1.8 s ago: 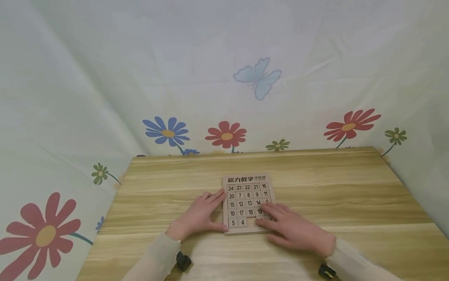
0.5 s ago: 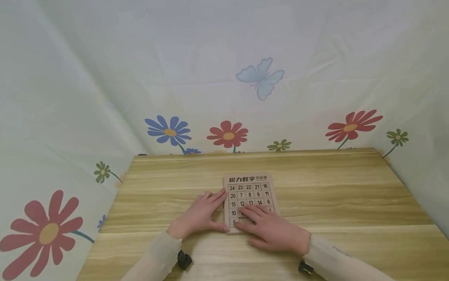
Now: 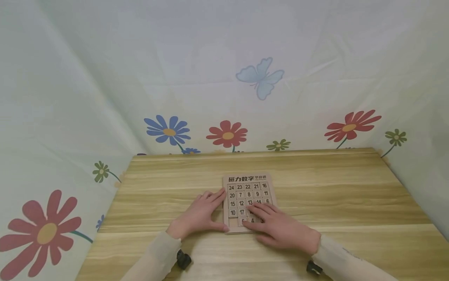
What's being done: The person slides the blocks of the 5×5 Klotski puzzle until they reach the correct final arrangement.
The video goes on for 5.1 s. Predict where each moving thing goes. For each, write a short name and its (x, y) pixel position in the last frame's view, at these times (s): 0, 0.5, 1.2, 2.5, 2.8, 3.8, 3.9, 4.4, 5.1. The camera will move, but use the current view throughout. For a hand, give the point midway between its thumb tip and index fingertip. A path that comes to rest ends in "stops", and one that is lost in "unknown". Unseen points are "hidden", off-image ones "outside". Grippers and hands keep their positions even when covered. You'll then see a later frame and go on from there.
wooden number tile 10: (233, 212) (233, 213) (234, 222) stops
right hand: (243, 227) (234, 221) (235, 226) (231, 211) (231, 215) (227, 204) (227, 205) (228, 207) (228, 201)

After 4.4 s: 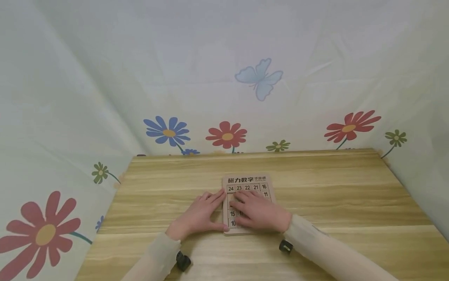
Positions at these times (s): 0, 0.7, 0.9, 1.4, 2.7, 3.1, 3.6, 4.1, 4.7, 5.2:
right hand: (227, 208) (228, 202) (229, 204) (237, 196) (240, 197) (236, 197) (239, 196) (248, 198) (249, 197) (255, 195)

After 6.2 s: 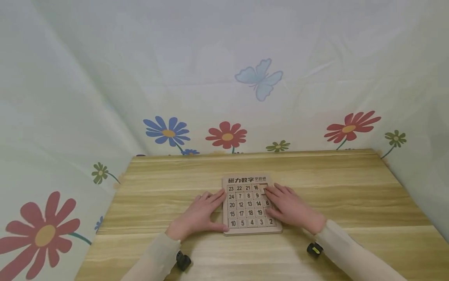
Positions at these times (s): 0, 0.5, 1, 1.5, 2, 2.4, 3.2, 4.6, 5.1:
wooden number tile 2: (271, 221) (271, 221) (271, 221) (271, 221) (271, 221) (271, 221) (271, 221) (269, 212) (269, 212)
right hand: (260, 199) (261, 201) (265, 209) (262, 203) (267, 217) (266, 214) (269, 226) (266, 230) (258, 228)

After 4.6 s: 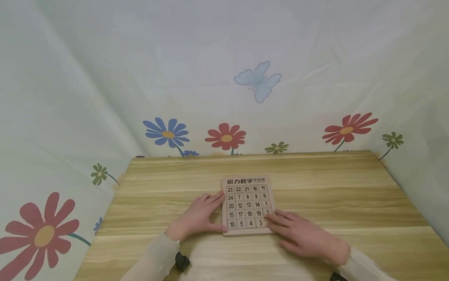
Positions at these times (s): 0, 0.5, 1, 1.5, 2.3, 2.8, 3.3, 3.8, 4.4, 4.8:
wooden number tile 5: (241, 224) (241, 224) (241, 224) (241, 224) (242, 224) (251, 223) (251, 223) (251, 223) (251, 223) hidden
wooden number tile 10: (232, 224) (232, 224) (232, 224) (232, 224) (232, 224) (232, 224) (233, 225) (234, 224) (241, 224) hidden
wooden number tile 3: (260, 222) (261, 223) (270, 223) hidden hidden hidden hidden hidden hidden hidden
right hand: (265, 231) (257, 229) (263, 228) (248, 230) (243, 231) (251, 230) (233, 231) (242, 229) (239, 230) (237, 225)

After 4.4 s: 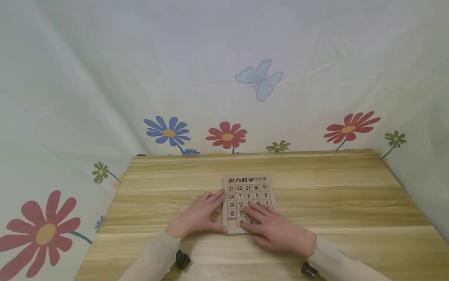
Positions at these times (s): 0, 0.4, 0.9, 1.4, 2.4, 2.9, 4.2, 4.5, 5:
wooden number tile 15: (232, 214) (232, 214) (233, 218) (233, 223) stops
wooden number tile 20: (232, 205) (232, 205) (232, 205) (232, 205) (233, 213) stops
right hand: (240, 229) (237, 224) (232, 223) (232, 225) (230, 219) (229, 207) (228, 205) (229, 204) (228, 199)

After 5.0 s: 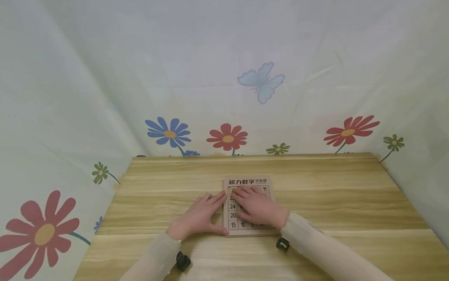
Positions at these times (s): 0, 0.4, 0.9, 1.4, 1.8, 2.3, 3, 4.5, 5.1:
right hand: (228, 201) (234, 200) (240, 200) (245, 199) (244, 200) (255, 197) (254, 198) (262, 206) (264, 213)

